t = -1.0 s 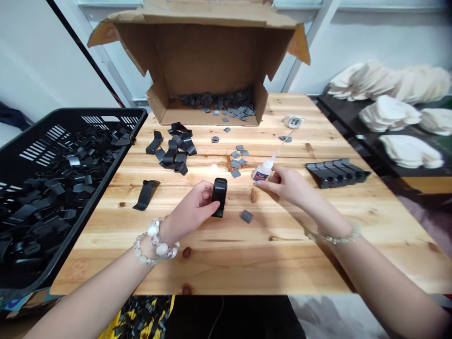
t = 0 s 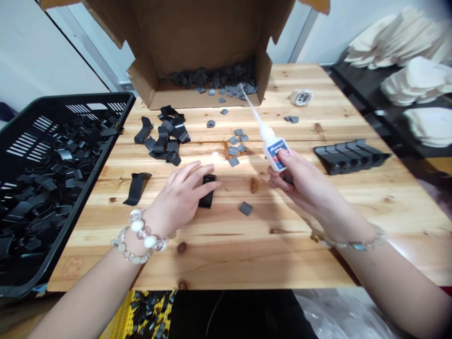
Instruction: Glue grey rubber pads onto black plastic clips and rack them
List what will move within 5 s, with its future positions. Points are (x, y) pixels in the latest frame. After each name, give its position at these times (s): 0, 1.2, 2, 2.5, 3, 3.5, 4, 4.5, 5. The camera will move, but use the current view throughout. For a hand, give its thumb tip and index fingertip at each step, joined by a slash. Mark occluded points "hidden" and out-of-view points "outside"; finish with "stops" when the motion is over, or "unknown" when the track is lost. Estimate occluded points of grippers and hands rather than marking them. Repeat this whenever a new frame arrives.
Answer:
white glue bottle with long nozzle: (275, 151) (303, 160) (297, 170) (296, 170) (297, 170) (296, 171) (298, 171) (301, 172) (293, 175)
curved black plastic clip: (207, 191) (236, 232) stops
left hand: (197, 191)/(218, 184) (227, 253)/(243, 232) (221, 206)/(223, 210) stops
right hand: (277, 151)/(276, 163) (293, 150)/(301, 151) (284, 165)/(296, 158) (283, 167)/(296, 158) (285, 169)/(297, 158) (285, 169)/(297, 160) (284, 168)/(297, 162) (289, 169)/(298, 163) (282, 174)/(292, 164)

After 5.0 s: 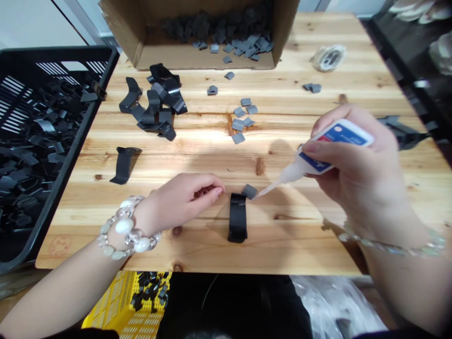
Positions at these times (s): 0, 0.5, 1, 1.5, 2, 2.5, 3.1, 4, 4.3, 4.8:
white glue bottle with long nozzle: (331, 148) (335, 148) (333, 148) (330, 150) (331, 133) (326, 123) (296, 126) (286, 132) stops
left hand: (222, 191)/(224, 195) (222, 192)/(224, 196) (222, 192)/(224, 195) (222, 193)/(223, 196) (222, 192)/(224, 196) (222, 193)/(223, 196) (222, 192)/(222, 197) (222, 191)/(221, 196) (223, 190)/(224, 194) (234, 200)/(241, 187)
right hand: (303, 150)/(320, 137) (304, 150)/(320, 139) (303, 151)/(319, 139) (303, 150)/(321, 138) (323, 118)/(335, 123) (326, 115)/(323, 123) (305, 123)/(309, 132) (275, 145)/(294, 135) (293, 161)/(305, 170) (245, 197)/(250, 177)

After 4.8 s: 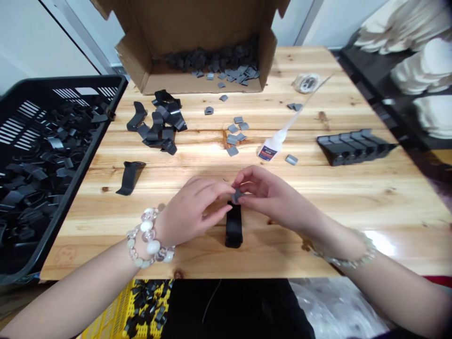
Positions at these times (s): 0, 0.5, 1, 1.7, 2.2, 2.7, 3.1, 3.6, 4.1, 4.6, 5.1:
small grey rubber pad: (237, 196) (229, 201) (231, 199) (233, 199) (236, 206) stops
left hand: (229, 206)/(235, 194) (225, 194)/(223, 202) (228, 199)/(227, 206) (229, 206)/(233, 206) (237, 250)/(236, 198) (236, 246)/(237, 205) (236, 245)/(235, 206) (237, 245)/(237, 208) (237, 246)/(236, 210) (237, 246)/(237, 211) (237, 248)/(237, 214)
right hand: (239, 203)/(242, 185) (233, 199)/(232, 201) (237, 191)/(235, 202) (234, 202)/(231, 189) (235, 206)/(240, 206) (234, 208)/(240, 207) (234, 208)/(239, 208) (235, 208)/(242, 206) (235, 208)/(242, 203) (240, 195)/(242, 196) (242, 195)/(240, 198)

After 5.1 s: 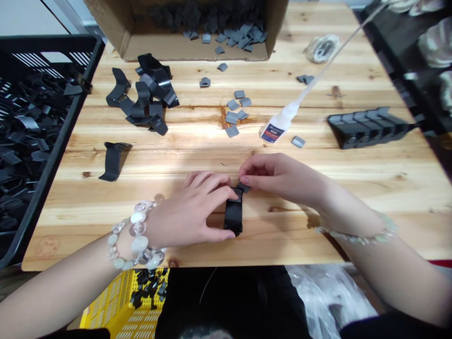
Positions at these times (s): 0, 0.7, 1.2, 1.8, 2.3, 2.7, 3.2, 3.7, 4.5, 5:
curved black plastic clip: (234, 212) (234, 211) (235, 211) (233, 211) (234, 213) (233, 214) (233, 214) (233, 215) outside (419, 117)
small grey rubber pad: (236, 196) (235, 196) (235, 195) (233, 194) (232, 196) (231, 198) (231, 198) (296, 157) (441, 65) hidden
left hand: (235, 237)/(235, 201) (234, 234)/(229, 198) (234, 234)/(228, 200) (233, 235)/(230, 190) (238, 239)/(231, 196) (236, 239)/(230, 196) (236, 237)/(230, 197) (237, 241)/(229, 199) (224, 198)/(221, 168) (225, 187)/(222, 163)
right hand: (242, 180)/(239, 184) (241, 190)/(235, 191) (243, 191)/(236, 191) (244, 189)/(235, 188) (225, 192)/(237, 186) (226, 184)/(235, 171) (227, 184)/(232, 174) (221, 194)/(229, 179) (447, 97)/(433, 92) (407, 107)/(402, 112)

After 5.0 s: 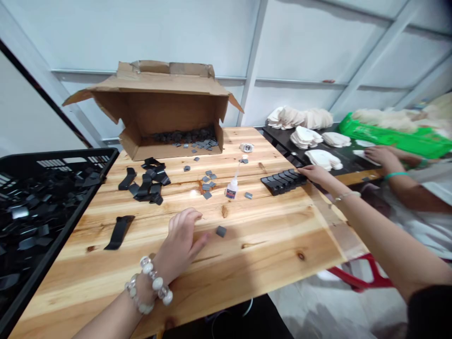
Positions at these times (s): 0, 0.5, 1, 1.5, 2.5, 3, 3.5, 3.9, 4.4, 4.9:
curved black plastic clip: (300, 175) (297, 176) (293, 178) (289, 180) stops
curved black plastic clip: (119, 232) (119, 232) (158, 230) (195, 227) (208, 247) (207, 246) (207, 246) (207, 246) (208, 247) (201, 235)
small grey rubber pad: (208, 195) (208, 195) (208, 195) (207, 194) (211, 225) (209, 225) (210, 227) (209, 233) (224, 233) (224, 233)
left hand: (207, 232)/(203, 217) (205, 228)/(198, 215) (138, 217)/(137, 213) (193, 237)/(197, 216) (200, 239)/(207, 230) (203, 227)/(202, 229) (203, 228)/(205, 228) (203, 229)/(206, 231) (200, 236)/(194, 237) (196, 224)/(196, 225)
right hand: (295, 171)/(296, 172) (283, 173)/(282, 171) (239, 191)/(249, 201) (206, 198)/(202, 195) (211, 227)/(206, 220) (211, 225)/(205, 206) (210, 225)/(201, 214) (210, 225)/(210, 224) (247, 183)/(244, 184) (229, 188)/(229, 188)

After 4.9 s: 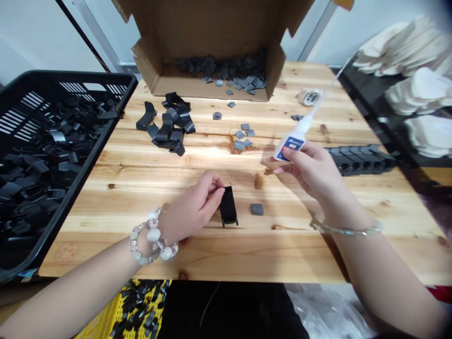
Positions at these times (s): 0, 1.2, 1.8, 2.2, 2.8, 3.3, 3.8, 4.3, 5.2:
white glue bottle with long nozzle: (292, 145) (286, 147) (324, 154) (320, 160) (316, 163) stops
curved black plastic clip: (228, 206) (217, 190) (220, 191) (225, 196) (225, 199) stops
left hand: (223, 191)/(222, 191) (226, 191)/(230, 189) (230, 195)/(231, 186) (233, 202)/(235, 189) (233, 205)/(234, 193) stops
right hand: (278, 152)/(276, 152) (283, 154)/(283, 163) (317, 151)/(333, 162) (310, 156)/(329, 167) (308, 157)/(322, 167) stops

